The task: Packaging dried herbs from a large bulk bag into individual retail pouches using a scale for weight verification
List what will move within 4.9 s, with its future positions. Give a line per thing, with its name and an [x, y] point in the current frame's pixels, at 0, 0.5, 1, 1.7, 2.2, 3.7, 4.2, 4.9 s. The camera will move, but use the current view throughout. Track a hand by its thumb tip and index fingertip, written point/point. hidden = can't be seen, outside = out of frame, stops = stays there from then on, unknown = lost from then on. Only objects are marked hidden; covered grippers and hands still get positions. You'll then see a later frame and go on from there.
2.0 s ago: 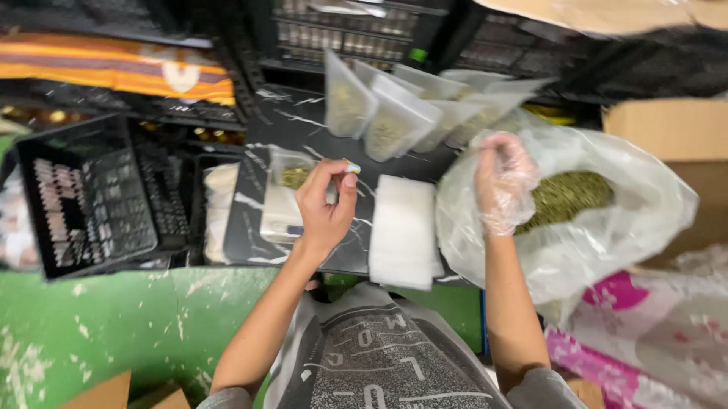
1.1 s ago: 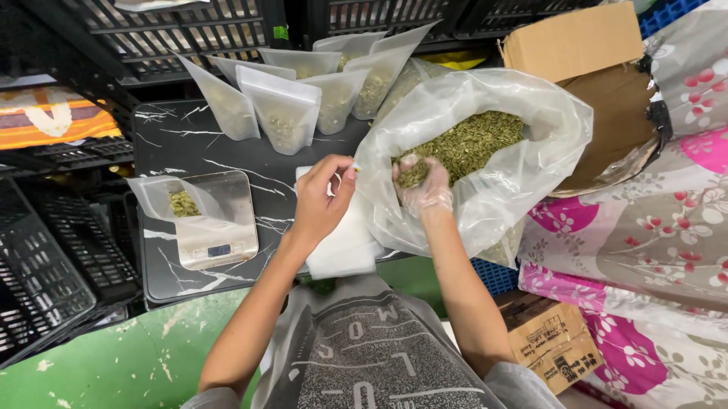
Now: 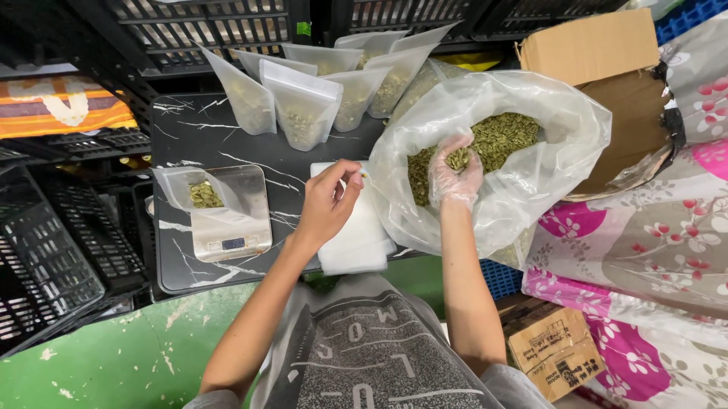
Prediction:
left hand: [356, 175]/[361, 179] [339, 179]/[346, 184] [121, 194]/[133, 175] [101, 214]/[115, 197] [99, 223]/[116, 205] [117, 217]/[142, 227] [119, 216]/[137, 239] [116, 219]/[129, 245]
right hand: [471, 146]/[466, 149] [474, 118]/[471, 143] [197, 86]/[213, 112] [158, 94]/[201, 130] [166, 91]/[207, 129] [161, 88]/[202, 128] [168, 87]/[205, 125] [152, 92]/[193, 129]

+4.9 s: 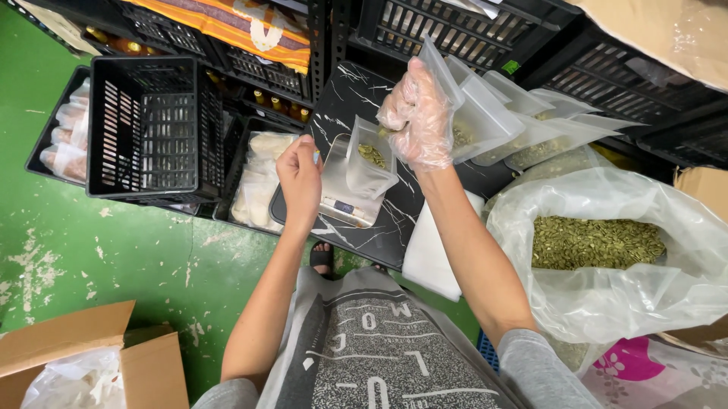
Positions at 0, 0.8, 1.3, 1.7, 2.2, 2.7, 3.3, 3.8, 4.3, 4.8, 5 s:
right hand: [415, 62]/[422, 104] [421, 61]/[427, 103] [420, 61]/[423, 103] [415, 61]/[419, 105] [421, 61]/[425, 106] [418, 64]/[422, 105] [414, 66]/[414, 83] [420, 56]/[398, 69] [414, 59]/[407, 78] [406, 57]/[419, 104] [408, 54]/[412, 104]

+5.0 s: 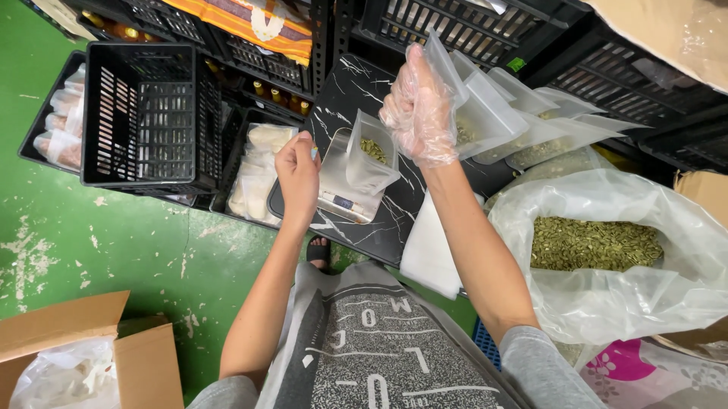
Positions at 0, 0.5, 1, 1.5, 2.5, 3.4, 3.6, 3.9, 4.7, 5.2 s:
left hand: [306, 138]/[302, 162] [307, 139]/[302, 165] [308, 143]/[301, 162] [308, 143]/[302, 163] [522, 214]/[503, 231] [468, 175]/[465, 192] [452, 167]/[451, 184] [514, 192]/[510, 206] [575, 144]/[590, 163] [458, 128]/[489, 145]
right hand: [417, 46]/[418, 98] [424, 49]/[423, 101] [416, 55]/[413, 101] [424, 55]/[428, 103] [593, 196]/[592, 193] [551, 160]/[536, 184] [577, 165]/[558, 196] [631, 222]/[603, 224] [487, 205]/[490, 206] [472, 142]/[460, 170]

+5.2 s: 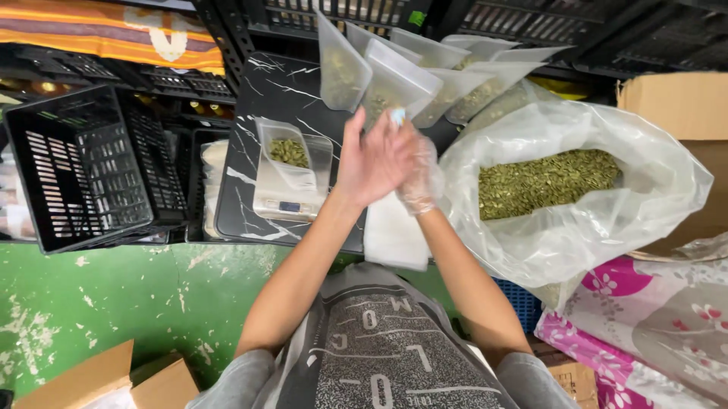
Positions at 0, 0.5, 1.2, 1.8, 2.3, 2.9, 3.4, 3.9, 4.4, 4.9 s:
translucent zip pouch of green herbs: [287, 153] [288, 157] [283, 157] [280, 162] [322, 139] [349, 95] stops
frosted plastic zip pouch: hidden hidden hidden hidden hidden [401, 206] [400, 209] [376, 168] [328, 175] [289, 177]
left hand: [358, 107]/[392, 117] [238, 146]/[225, 120] [257, 131]/[240, 112] [261, 137]/[237, 114] [285, 102]/[260, 78] [383, 184]/[383, 155] [383, 187]/[381, 162] [335, 179]/[337, 175] [309, 191]/[306, 185] [323, 184]/[315, 185]
right hand: [388, 114]/[385, 146] [288, 197]/[310, 124] [305, 152]/[310, 151] [268, 137]/[275, 144] [370, 118]/[373, 128] [417, 138]/[415, 130] [398, 173]/[395, 159] [416, 137]/[413, 134] [364, 164]/[370, 125] [320, 198]/[310, 192]

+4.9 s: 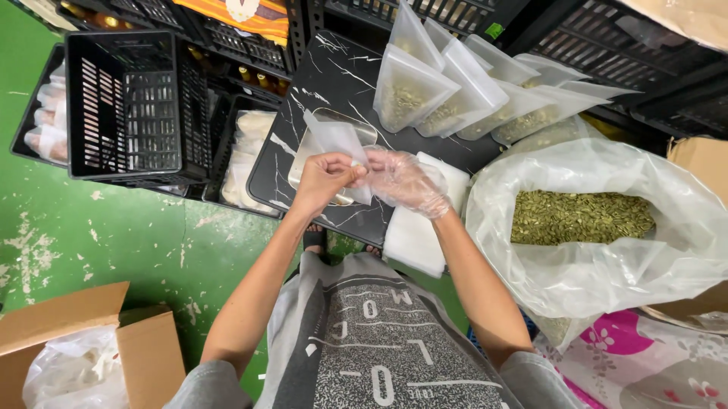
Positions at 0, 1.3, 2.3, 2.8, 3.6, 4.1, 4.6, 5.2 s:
frosted plastic zip pouch: [340, 153] [351, 129] [359, 126] [381, 151] [385, 162] [440, 184] [474, 190] [475, 187]
left hand: [366, 170]/[358, 169] [353, 159]/[355, 178] [374, 180]/[368, 193] [339, 127]/[337, 119] [335, 138]/[335, 140] [460, 241]/[503, 190] [491, 234]/[522, 170] [492, 233]/[518, 170]
right hand: [363, 182]/[355, 173] [369, 161]/[357, 164] [366, 122]/[341, 137] [371, 123]/[376, 135] [361, 182]/[368, 146] [478, 202]/[459, 190] [550, 191]/[577, 182] [565, 174]/[538, 185]

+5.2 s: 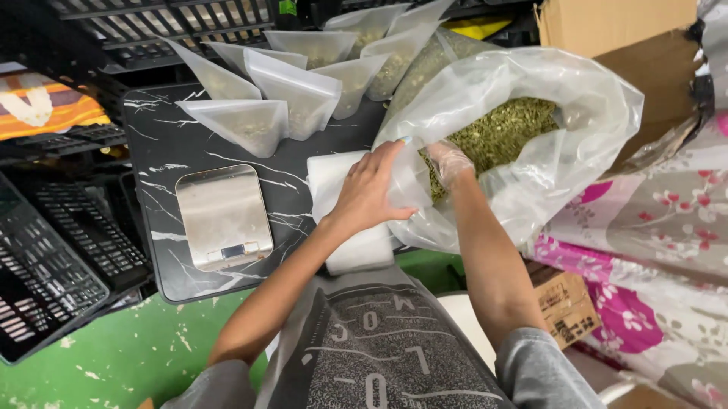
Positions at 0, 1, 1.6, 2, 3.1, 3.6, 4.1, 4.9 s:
frosted plastic zip pouch: [370, 184] [381, 176] [392, 170] [393, 171] [389, 166] [388, 167] [390, 170] [397, 172]
left hand: [411, 215]/[401, 142] [417, 203]/[453, 136] [427, 202]/[448, 135] [431, 202]/[438, 131] [432, 197]/[423, 113] [426, 197]/[424, 117] [430, 196]/[455, 129] [435, 203]/[454, 131]
right hand: [456, 102]/[442, 118] [518, 141]/[497, 160] [525, 145]/[500, 162] [478, 134]/[471, 130] [472, 142]/[460, 135] [502, 150]/[494, 147] [533, 141]/[517, 139] [495, 126]/[484, 127]

